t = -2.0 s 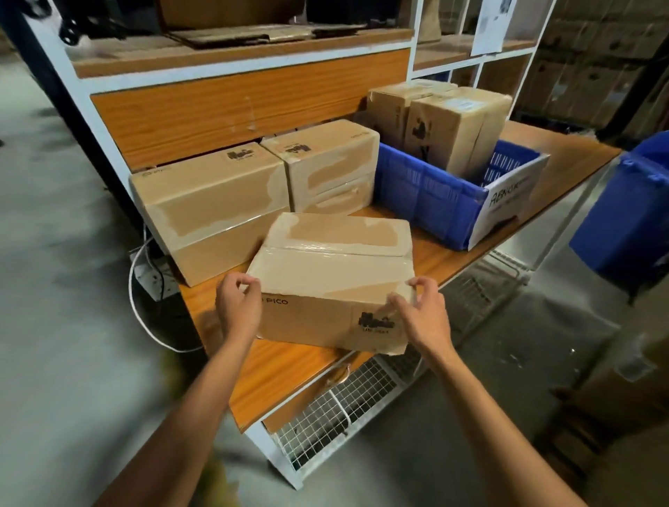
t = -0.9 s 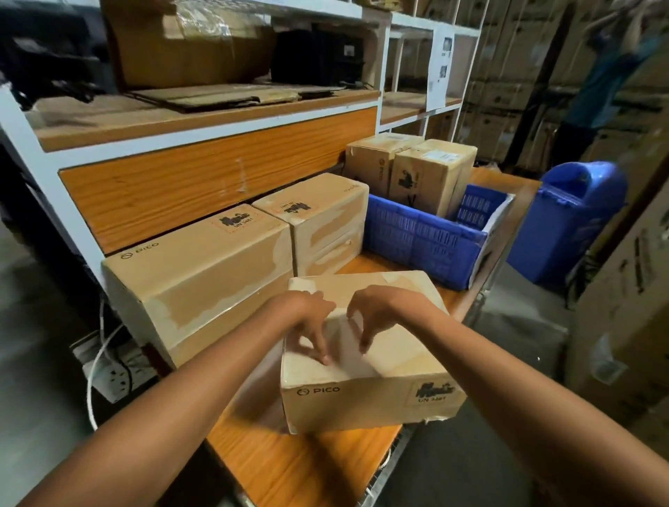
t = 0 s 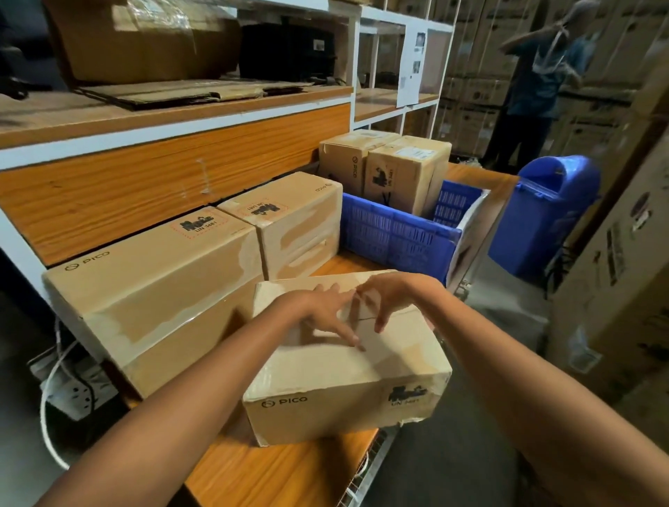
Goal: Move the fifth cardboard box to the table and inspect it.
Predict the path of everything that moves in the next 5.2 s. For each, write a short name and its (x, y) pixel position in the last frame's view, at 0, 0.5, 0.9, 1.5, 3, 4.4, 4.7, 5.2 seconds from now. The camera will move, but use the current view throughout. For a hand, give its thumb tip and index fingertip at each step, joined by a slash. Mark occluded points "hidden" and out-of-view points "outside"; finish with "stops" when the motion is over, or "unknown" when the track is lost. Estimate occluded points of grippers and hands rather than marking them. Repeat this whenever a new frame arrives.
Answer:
taped PICO cardboard box: (347, 361) (343, 359) (343, 359) (343, 366) (342, 362) (338, 362) (329, 323) (320, 324)
left hand: (357, 343)/(354, 288) (358, 345)/(360, 316) (362, 369)/(356, 333) (334, 374)/(348, 337) (298, 356)/(317, 310) (299, 293)/(270, 285) (267, 252)/(232, 239) (256, 296)/(234, 283)
right hand: (374, 331)/(355, 295) (392, 346)/(370, 309) (404, 365)/(379, 326) (376, 362)/(359, 335) (346, 349)/(328, 305) (383, 309)/(406, 285) (385, 271)/(412, 266) (386, 281)/(412, 285)

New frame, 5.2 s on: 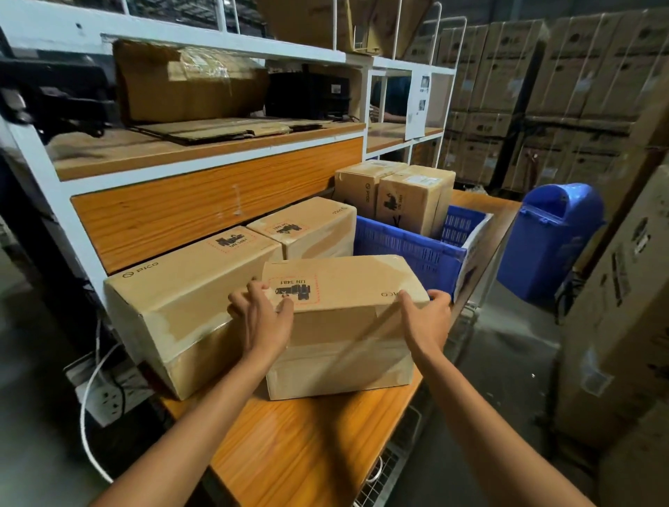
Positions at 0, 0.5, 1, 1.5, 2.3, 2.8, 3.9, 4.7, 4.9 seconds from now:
taped PICO cardboard box: (341, 326) (343, 328) (341, 322) (341, 324) (340, 324) (342, 324) (345, 355) (335, 359) (336, 358)
left hand: (286, 300)/(267, 289) (291, 286)/(289, 282) (298, 281)/(301, 271) (329, 276)/(322, 265) (372, 284)/(373, 277) (357, 281)/(352, 268) (281, 348)/(276, 354) (303, 354)/(301, 302) (302, 357)/(298, 310)
right hand: (399, 289)/(423, 293) (315, 289)/(319, 286) (311, 294)/(311, 292) (340, 279)/(335, 272) (383, 288)/(382, 291) (370, 282)/(374, 269) (404, 337)/(419, 339) (325, 350)/(309, 312) (327, 352)/(308, 321)

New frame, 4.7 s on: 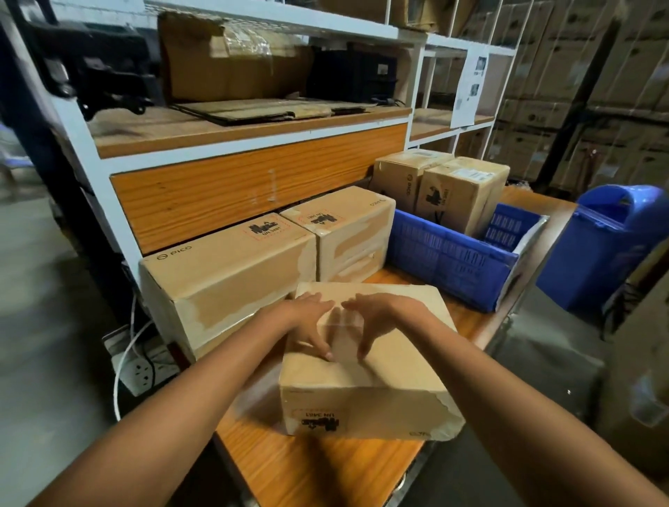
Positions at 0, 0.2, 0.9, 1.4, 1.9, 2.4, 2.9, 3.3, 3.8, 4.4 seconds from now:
taped PICO cardboard box: (366, 364) (367, 363) (375, 362) (375, 362) (376, 363) (372, 361) (376, 358) (383, 322) (378, 337) (377, 334)
left hand: (333, 356)/(333, 299) (331, 358)/(329, 306) (385, 349)/(393, 295) (399, 359)/(398, 311) (394, 371)/(397, 318) (337, 318)/(315, 285) (323, 286)/(319, 287) (307, 254)/(295, 270) (316, 278)/(297, 257) (348, 285)/(349, 267)
right hand: (356, 355)/(341, 311) (359, 356)/(339, 320) (413, 354)/(397, 305) (420, 366)/(404, 332) (407, 368)/(400, 349) (394, 329)/(405, 308) (438, 292)/(455, 289) (473, 262)/(477, 286) (414, 276)/(422, 269) (348, 271)/(350, 257)

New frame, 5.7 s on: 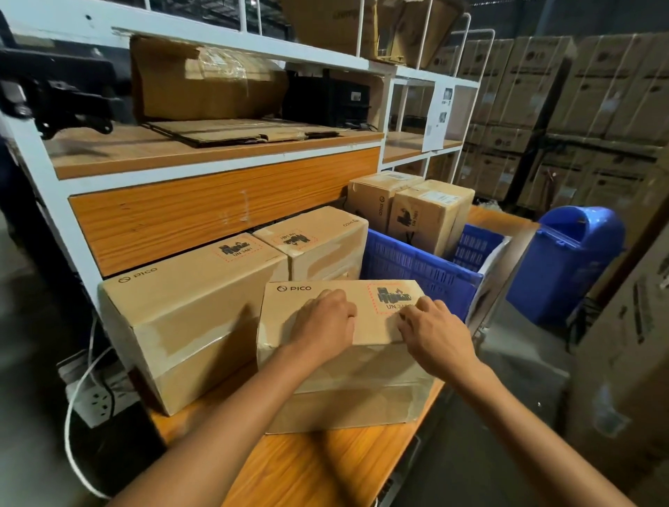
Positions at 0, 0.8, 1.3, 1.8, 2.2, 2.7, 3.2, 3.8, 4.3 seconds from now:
taped PICO cardboard box: (345, 353) (348, 353) (352, 387) (337, 395) (335, 395) (342, 397) (339, 397) (368, 370) (335, 357)
left hand: (350, 314)/(355, 312) (302, 301)/(265, 273) (280, 332)/(262, 339) (298, 377)/(286, 334) (297, 377)/(300, 335) (345, 389)/(340, 332) (357, 372)/(345, 334) (324, 332)/(301, 318) (301, 285)/(310, 303)
right hand: (394, 315)/(399, 314) (403, 303)/(431, 298) (449, 333)/(440, 351) (353, 361)/(368, 333) (308, 387)/(312, 356) (356, 375)/(341, 345) (364, 370)/(367, 341) (412, 305)/(419, 309) (369, 295)/(391, 282)

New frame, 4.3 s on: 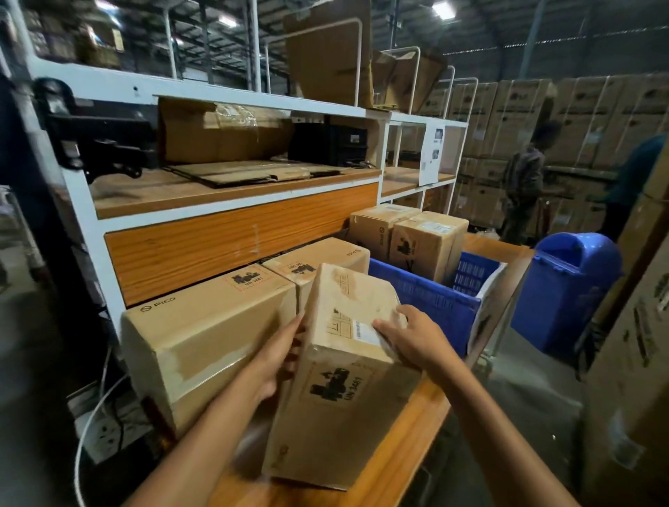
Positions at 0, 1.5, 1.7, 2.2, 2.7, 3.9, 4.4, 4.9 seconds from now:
taped PICO cardboard box: (343, 376) (347, 375) (350, 375) (353, 379) (351, 402) (355, 373) (346, 382) (347, 384)
left hand: (310, 309)/(319, 326) (344, 308)/(341, 292) (344, 288)/(342, 281) (331, 312)/(333, 338) (308, 319)/(325, 339) (313, 285)/(339, 304) (311, 306)/(313, 297) (346, 340)/(354, 304)
right hand: (373, 317)/(393, 305) (358, 310)/(350, 293) (353, 286)/(352, 284) (393, 292)/(380, 305) (410, 322)/(393, 330) (409, 305)/(387, 322) (394, 315)/(396, 313) (350, 337)/(357, 318)

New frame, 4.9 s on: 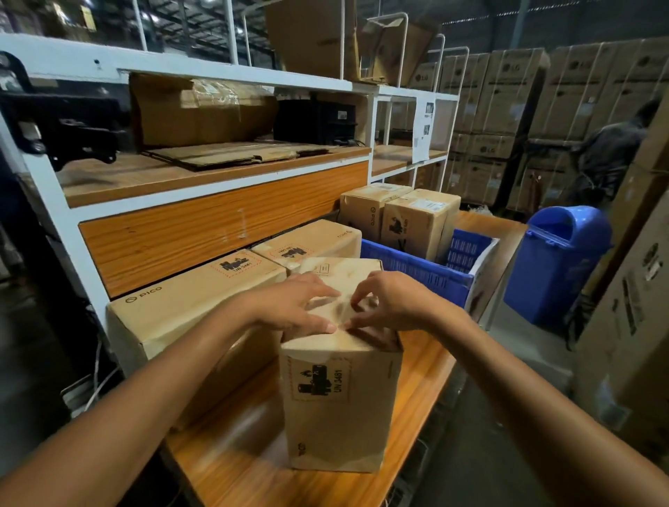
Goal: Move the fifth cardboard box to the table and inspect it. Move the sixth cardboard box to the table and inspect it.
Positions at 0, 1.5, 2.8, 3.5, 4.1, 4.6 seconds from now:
taped PICO cardboard box: (340, 366) (381, 294) (345, 191) (333, 192) (349, 189) (349, 189)
left hand: (338, 322)/(345, 285) (340, 274)/(291, 296) (313, 158)/(284, 142) (301, 173)/(285, 157) (344, 203)/(350, 193) (620, 333)/(620, 320)
right hand: (342, 319)/(348, 299) (436, 250)/(429, 263) (372, 173)/(379, 168) (353, 189)/(359, 171) (413, 228)/(425, 207) outside

